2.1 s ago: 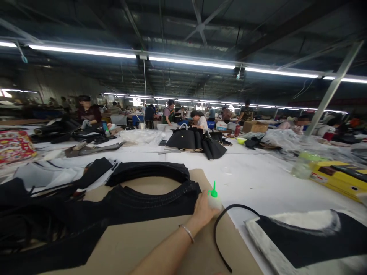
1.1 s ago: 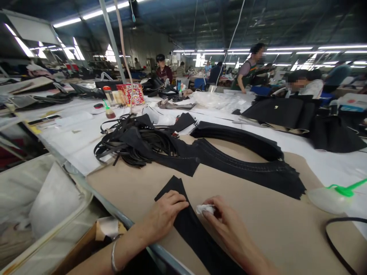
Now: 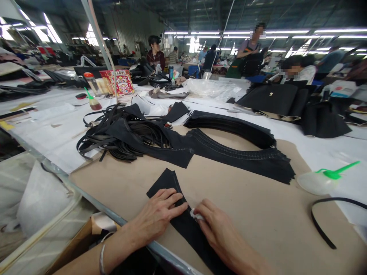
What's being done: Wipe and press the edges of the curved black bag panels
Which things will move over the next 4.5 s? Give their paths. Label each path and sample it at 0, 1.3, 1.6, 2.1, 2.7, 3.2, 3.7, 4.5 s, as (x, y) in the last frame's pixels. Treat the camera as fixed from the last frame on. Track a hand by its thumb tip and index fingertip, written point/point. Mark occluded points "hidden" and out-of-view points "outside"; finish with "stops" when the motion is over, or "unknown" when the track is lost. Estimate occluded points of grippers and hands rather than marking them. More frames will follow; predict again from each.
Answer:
small white wiping cloth: (196, 215) (217, 229) (200, 219) (198, 218) (200, 224) (218, 222) (211, 223) (200, 218)
left hand: (171, 210)/(188, 206) (173, 211)/(189, 206) (174, 211)/(190, 207) (173, 211)/(190, 207) (175, 211)/(191, 208) (174, 209)/(188, 209) (188, 236)/(208, 231) (192, 236)/(206, 230)
right hand: (201, 216)/(193, 220) (220, 232)/(211, 239) (208, 228)/(194, 225) (209, 227)/(191, 221) (204, 229)/(195, 232) (224, 221)/(215, 217) (217, 224)/(209, 228) (205, 220)/(201, 227)

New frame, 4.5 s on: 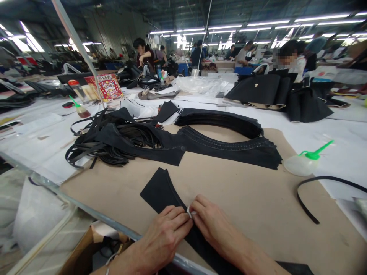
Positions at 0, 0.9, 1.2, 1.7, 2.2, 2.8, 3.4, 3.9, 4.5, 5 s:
small white wiping cloth: (191, 212) (200, 208) (196, 212) (201, 225) (201, 223) (215, 224) (232, 234) (230, 233) (207, 219) (208, 220)
right hand: (196, 213)/(192, 220) (203, 210)/(199, 216) (200, 211)/(197, 216) (208, 226)/(204, 236) (210, 230)/(199, 235) (231, 245)/(207, 235) (248, 256)/(222, 245) (239, 246)/(219, 242) (219, 236)/(201, 230) (219, 235)/(201, 232)

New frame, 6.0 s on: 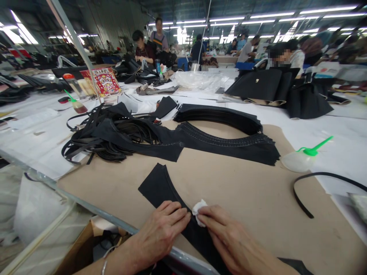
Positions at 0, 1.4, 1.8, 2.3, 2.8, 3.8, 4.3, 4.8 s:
small white wiping cloth: (200, 212) (225, 213) (229, 220) (236, 241) (257, 244) (226, 237) (203, 222) (205, 223)
left hand: (180, 224)/(193, 217) (178, 223)/(194, 218) (186, 223)/(196, 220) (198, 241)/(211, 231) (199, 242)/(211, 231) (198, 245)/(207, 234) stops
right hand: (216, 231)/(196, 222) (231, 219)/(224, 220) (233, 223)/(225, 218) (240, 243)/(233, 248) (252, 241)/(250, 248) (228, 237)/(224, 242) (208, 221)/(202, 228) (209, 222)/(204, 225)

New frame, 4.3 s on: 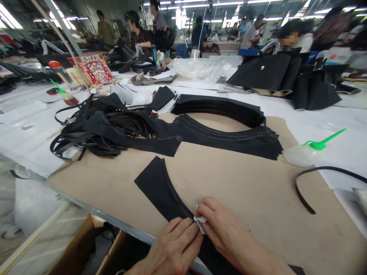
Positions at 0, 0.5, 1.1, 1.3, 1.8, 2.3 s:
small white wiping cloth: (200, 221) (202, 222) (202, 218) (207, 216) (201, 218) (200, 219)
right hand: (205, 220)/(198, 227) (206, 220)/(201, 224) (205, 218)/(200, 221) (208, 218)/(203, 220) (205, 218)/(199, 223) (205, 221)/(199, 224)

